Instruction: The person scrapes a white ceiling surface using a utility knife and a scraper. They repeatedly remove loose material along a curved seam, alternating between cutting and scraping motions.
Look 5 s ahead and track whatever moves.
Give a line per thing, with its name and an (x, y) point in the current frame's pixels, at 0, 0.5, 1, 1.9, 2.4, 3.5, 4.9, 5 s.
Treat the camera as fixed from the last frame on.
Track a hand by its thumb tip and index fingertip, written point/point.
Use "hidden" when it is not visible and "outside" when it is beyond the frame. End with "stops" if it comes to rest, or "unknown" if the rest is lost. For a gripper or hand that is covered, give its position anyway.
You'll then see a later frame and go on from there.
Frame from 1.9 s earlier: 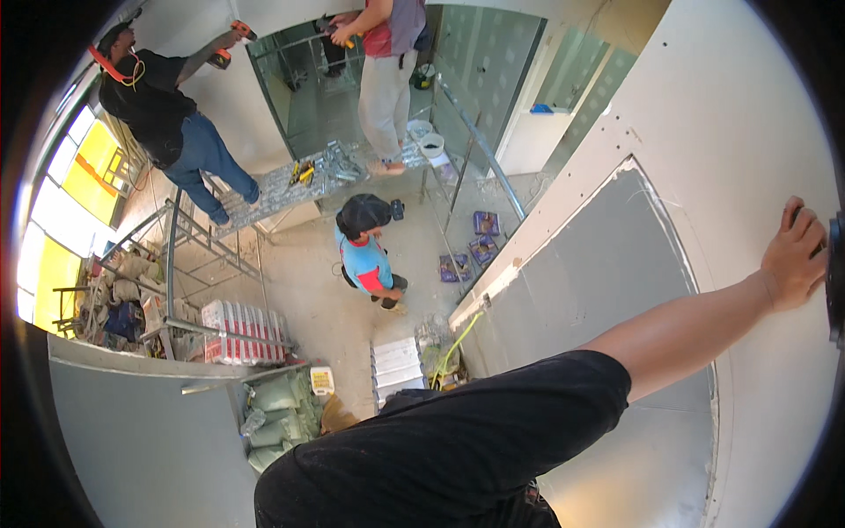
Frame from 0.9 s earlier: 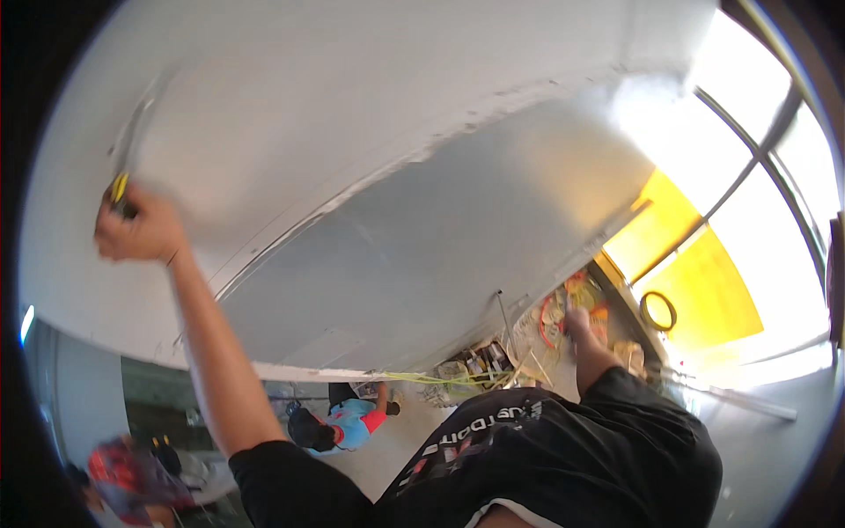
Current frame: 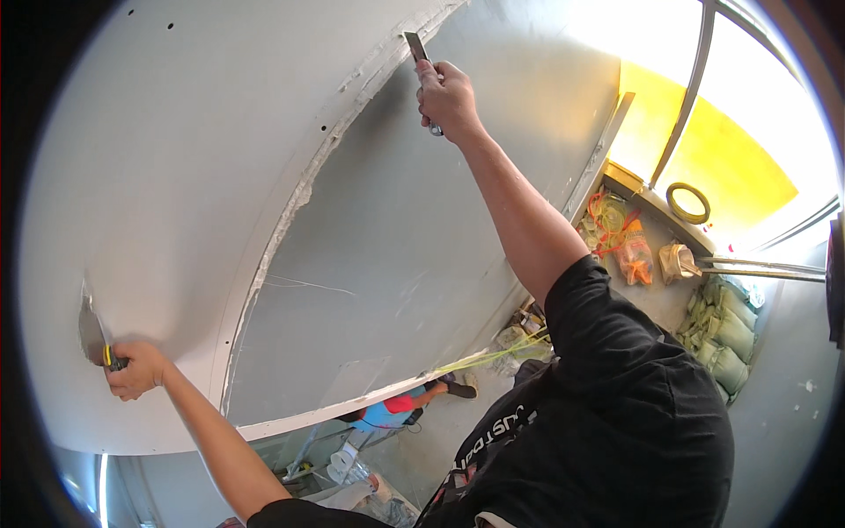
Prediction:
silver utility knife: (424, 69) (413, 73) (436, 66) (384, 107) (421, 65) (392, 106) (405, 70) (406, 70)
right hand: (422, 63)/(419, 80) (409, 69)/(408, 90) (428, 66)/(425, 82) (385, 100)/(388, 122) (422, 59)/(419, 77) (394, 100)/(398, 118) (406, 64)/(407, 88) (406, 63)/(406, 87)

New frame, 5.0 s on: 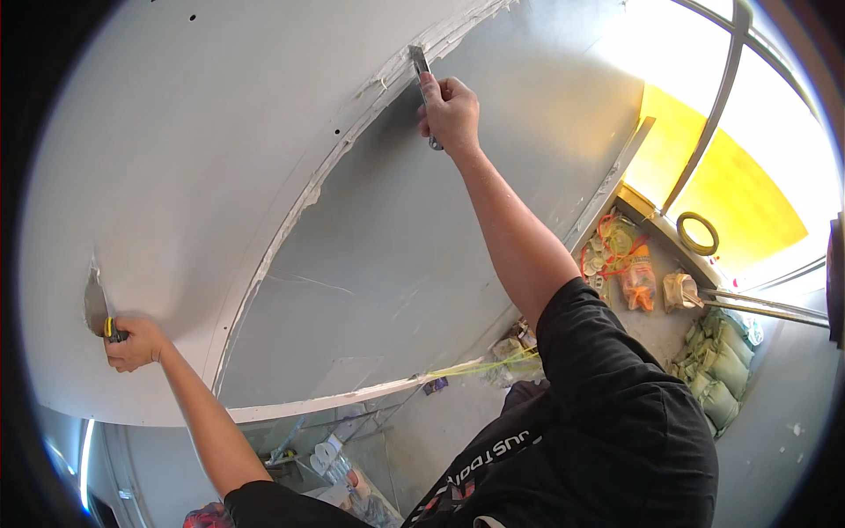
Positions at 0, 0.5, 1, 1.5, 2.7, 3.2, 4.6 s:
silver utility knife: (425, 81) (410, 85) (387, 108) (442, 170) (447, 75) (446, 73) (439, 70)
right hand: (425, 74)/(424, 98) (410, 87)/(412, 109) (386, 108)/(392, 129) (441, 168)/(444, 184) (447, 72)/(451, 95) stops

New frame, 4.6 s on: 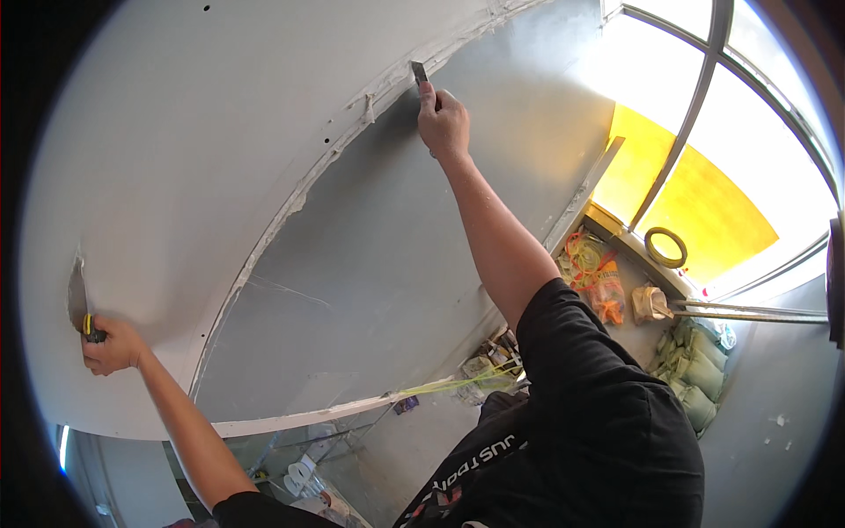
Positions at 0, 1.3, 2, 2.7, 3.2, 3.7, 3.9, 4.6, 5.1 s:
wide scraper with black and yellow handle: (82, 309) (84, 310) (83, 313) (84, 310) (82, 309) (83, 310) (84, 314) (92, 306) (168, 333)
silver utility knife: (424, 88) (416, 121) (413, 144) (398, 152) (424, 91) (438, 77) (419, 104) (443, 300) (615, 363)
left hand: (93, 317)/(87, 331) (94, 316)/(90, 331) (93, 318)/(86, 333) (94, 317)/(89, 331) (93, 318)/(88, 333) (94, 318)/(88, 332) (95, 320)/(89, 336) (98, 319)/(92, 335) (188, 333)/(181, 337)
right hand: (428, 86)/(429, 108) (418, 118)/(416, 142) (413, 138)/(415, 160) (399, 148)/(406, 170) (423, 87)/(423, 112) (441, 76)/(436, 99) (423, 98)/(423, 122) (438, 297)/(452, 307) (608, 367)/(613, 373)

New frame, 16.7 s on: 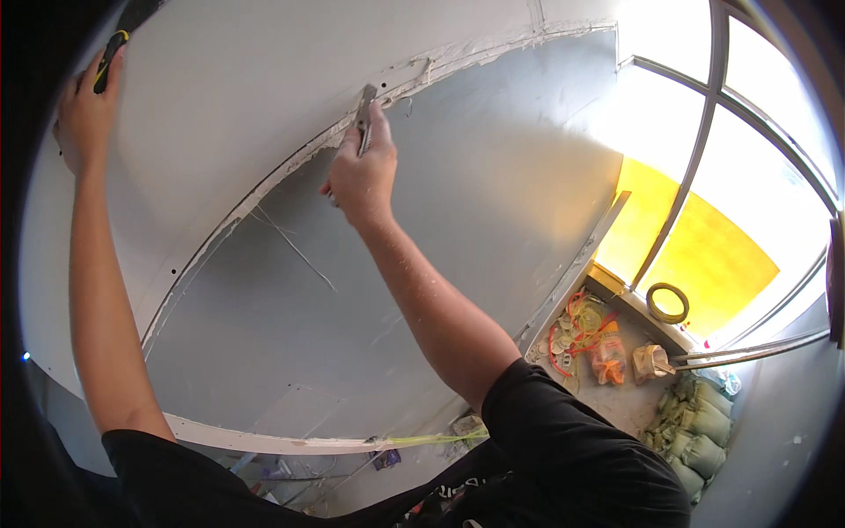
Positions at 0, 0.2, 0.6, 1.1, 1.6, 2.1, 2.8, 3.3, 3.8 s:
wide scraper with black and yellow handle: hidden hidden (97, 80) (135, 23) hidden hidden (124, 37) (112, 57) hidden
silver utility knife: (363, 123) (348, 134) (285, 171) (426, 92) (411, 100) (382, 115) (349, 138) (322, 159) (317, 160)
right hand: (357, 129)/(377, 104) (337, 145)/(360, 118) (291, 177)/(311, 142) (427, 88)/(436, 75) (407, 102)/(416, 87) (377, 122)/(388, 103) (341, 149)/(356, 123) (314, 172)/(330, 144) (304, 178)/(322, 152)

